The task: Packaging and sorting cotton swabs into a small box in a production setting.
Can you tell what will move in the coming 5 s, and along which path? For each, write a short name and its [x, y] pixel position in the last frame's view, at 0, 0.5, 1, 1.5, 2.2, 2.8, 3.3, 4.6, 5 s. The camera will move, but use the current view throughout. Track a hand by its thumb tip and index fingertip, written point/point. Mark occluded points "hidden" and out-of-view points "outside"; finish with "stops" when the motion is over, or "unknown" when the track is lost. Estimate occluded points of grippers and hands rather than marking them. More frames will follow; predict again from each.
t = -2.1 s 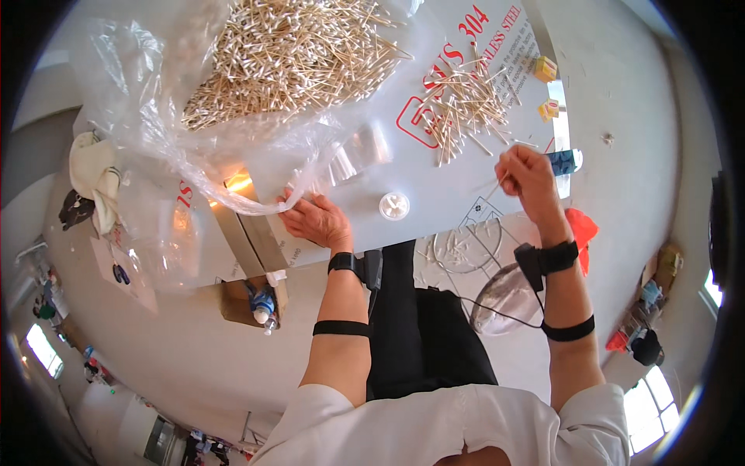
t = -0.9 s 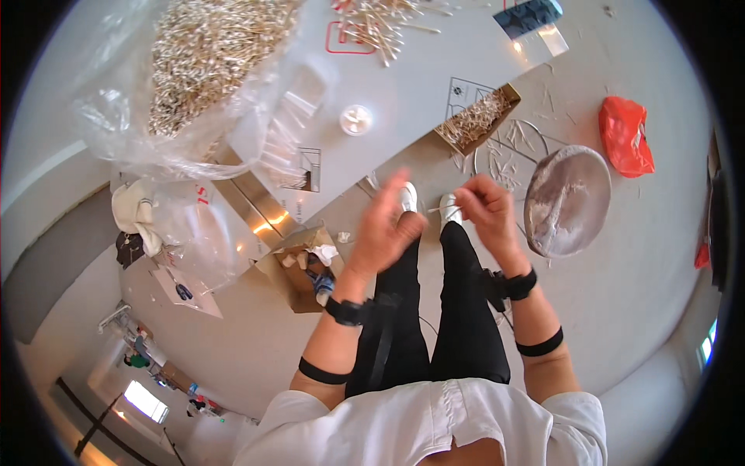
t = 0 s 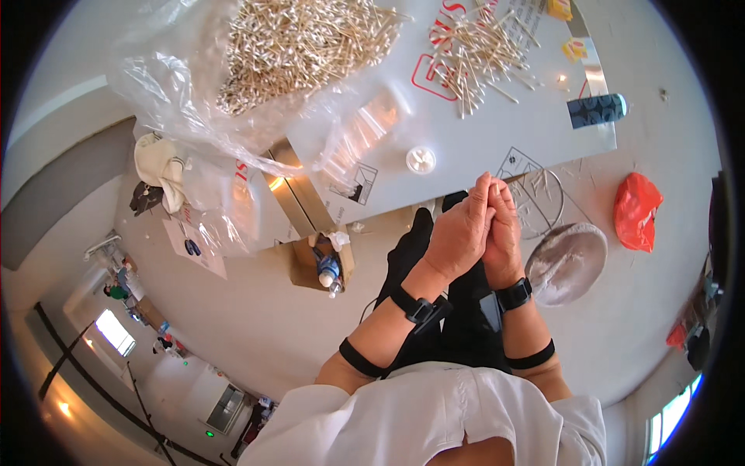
small bunch of cotton swabs: [469, 216] [466, 193] [444, 112] [447, 92] [424, 90] [411, 94] [409, 76] [408, 63] [406, 67]
left hand: [489, 211]/[482, 172] [391, 138]/[383, 122] [377, 60]/[374, 50] [320, 53]/[314, 36] [345, 50]/[342, 23] [337, 36]/[328, 3] outside outside outside
right hand: [494, 186]/[489, 185] [470, 158]/[463, 161] [440, 77]/[428, 73] [431, 54]/[430, 50] [419, 58]/[411, 58] [411, 62]/[405, 62] [414, 46]/[405, 45] [417, 38]/[408, 45] [415, 39]/[406, 46]

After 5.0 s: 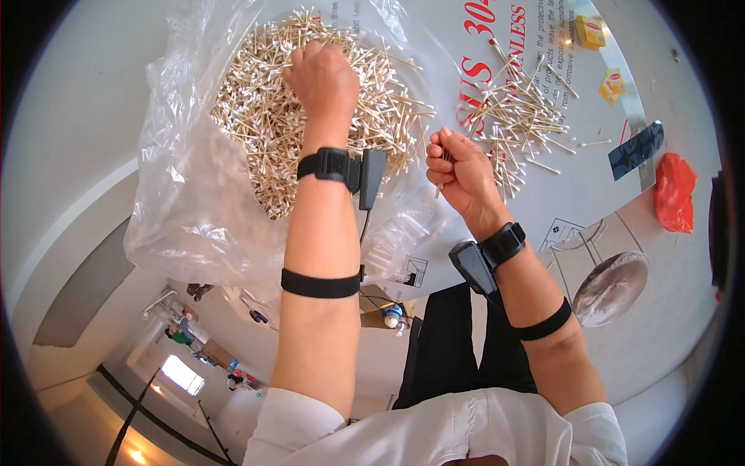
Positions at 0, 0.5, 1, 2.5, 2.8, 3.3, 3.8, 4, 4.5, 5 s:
small bunch of cotton swabs: [443, 169] [446, 169] [442, 173] [459, 198] [469, 204] [455, 197] [452, 187] stops
left hand: [342, 58]/[340, 59] [350, 62]/[349, 65] [342, 105]/[335, 93] [446, 198]/[441, 197] [352, 161]/[328, 141] [334, 140]/[314, 104] [319, 79]/[303, 64] [315, 99]/[301, 84] [334, 97]/[322, 56] [368, 80]/[351, 45]
right hand: [445, 128]/[438, 141] [444, 131]/[439, 140] [437, 131]/[430, 134] [464, 166]/[459, 176] [475, 168]/[471, 179] [454, 165]/[447, 173] [444, 157]/[434, 153] stops

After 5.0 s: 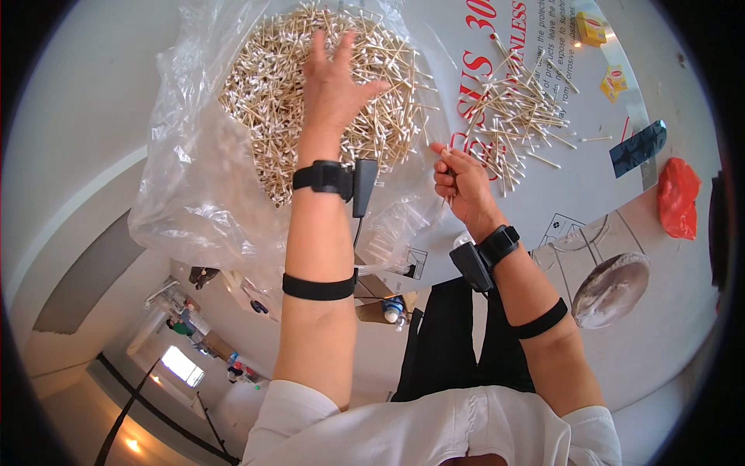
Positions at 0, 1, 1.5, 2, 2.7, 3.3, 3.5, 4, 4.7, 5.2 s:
small bunch of cotton swabs: [451, 176] [449, 173] [446, 177] [449, 175] [448, 177] [450, 178] [452, 179] [446, 180] [467, 185] [462, 178]
left hand: [368, 71]/[352, 37] [371, 133]/[364, 114] [402, 140]/[397, 110] [365, 149]/[360, 134] [389, 115]/[381, 93] [373, 89]/[371, 77] [371, 73]/[372, 66] [434, 170]/[437, 167] [379, 131]/[369, 108] [388, 96]/[378, 88]
right hand: [444, 152]/[434, 149] [443, 151]/[433, 147] [440, 153]/[431, 145] [442, 153]/[434, 145] [442, 154]/[433, 147] [444, 155]/[435, 150] [444, 155]/[434, 154] [439, 150]/[434, 158] [461, 157]/[459, 169] [454, 156]/[442, 163]

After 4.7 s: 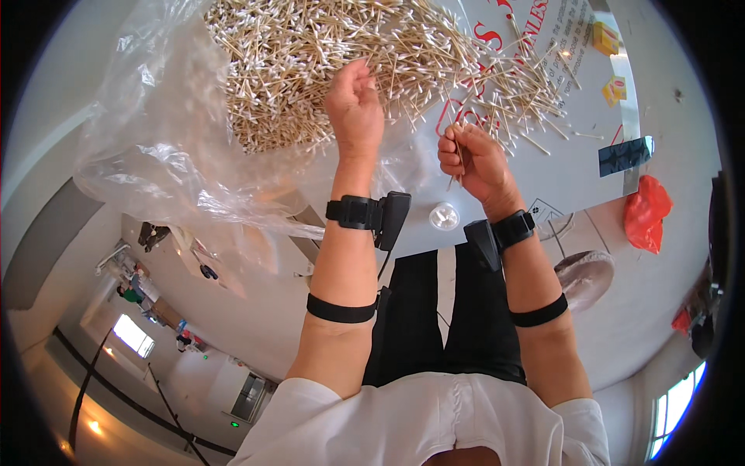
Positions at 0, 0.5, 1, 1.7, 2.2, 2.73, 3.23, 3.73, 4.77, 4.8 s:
small bunch of cotton swabs: [458, 154] [453, 146] [452, 135] [449, 144] [463, 149] [462, 155] [471, 150] [483, 140] [477, 141] [477, 141]
left hand: [369, 85]/[364, 58] [386, 50]/[377, 41] [342, 51]/[337, 57] [400, 57]/[394, 41] [414, 78]/[402, 52] [385, 62]/[380, 46] [461, 56]/[464, 49] [455, 37]/[457, 33] [466, 126]/[461, 123] [465, 126]/[460, 123]
right hand: [455, 124]/[451, 136] [448, 122]/[433, 127] [453, 107]/[440, 115] [445, 119]/[433, 126] [462, 131]/[451, 137] [459, 135]/[448, 141] [471, 131]/[461, 135] [485, 123]/[475, 125] [481, 126]/[470, 129] [481, 129]/[470, 133]

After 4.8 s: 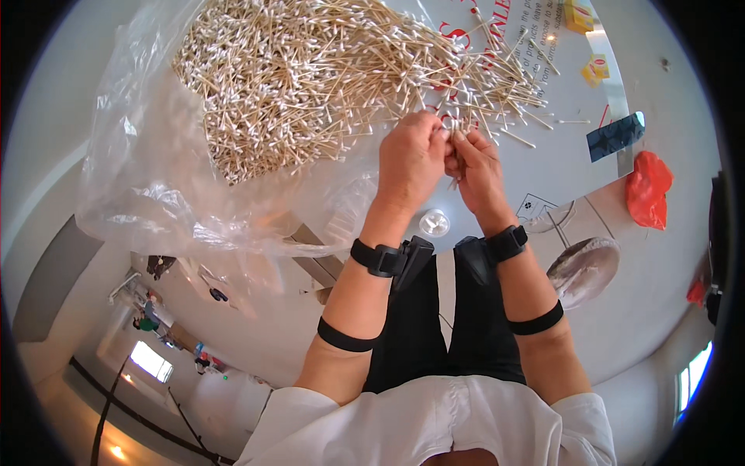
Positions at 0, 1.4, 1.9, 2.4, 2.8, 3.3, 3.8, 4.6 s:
small bunch of cotton swabs: [454, 144] [459, 163] [463, 160] [465, 158] [465, 156] [468, 154] [471, 155] [548, 244]
left hand: [440, 131]/[435, 129] [356, 133]/[354, 131] [391, 76]/[360, 50] [363, 83]/[357, 86] [345, 99]/[349, 106] [350, 93]/[334, 77] [375, 87]/[366, 66] [371, 64]/[363, 33]
right hand: [458, 131]/[447, 137] [457, 147]/[445, 159] [459, 147]/[449, 157] [461, 146]/[451, 156] [462, 143]/[452, 152] [468, 142]/[456, 150] [471, 140]/[459, 149] [547, 235]/[540, 234]

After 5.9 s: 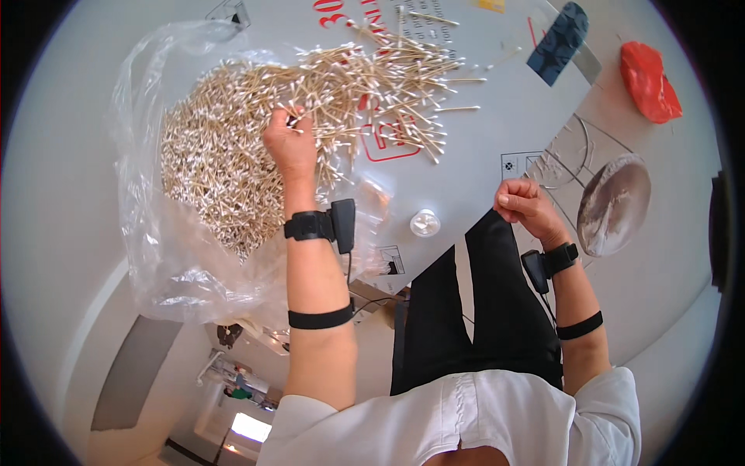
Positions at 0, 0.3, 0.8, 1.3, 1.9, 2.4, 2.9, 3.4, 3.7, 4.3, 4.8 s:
large heap of cotton swabs: [242, 151] [242, 151] [242, 151] [242, 151] [242, 151] [242, 151] [238, 157] [261, 151] [251, 161] [266, 150] [254, 160]
left hand: [307, 117]/[301, 111] [311, 131]/[291, 118] [328, 111]/[291, 90] [351, 123]/[339, 107] [312, 155]/[301, 147] [322, 137]/[306, 124] [290, 149]/[277, 142] [253, 187]/[220, 198] [224, 196]/[206, 195] [229, 184]/[221, 188] [214, 204]/[207, 204]
right hand: [501, 193]/[503, 205] [419, 144]/[419, 144] [381, 107]/[384, 79] [363, 136]/[354, 111] [387, 127]/[386, 116] [374, 130]/[373, 107] [312, 161]/[300, 130] [260, 139]/[233, 111] [226, 197]/[190, 189] [236, 147]/[228, 125] [217, 135]/[207, 115]

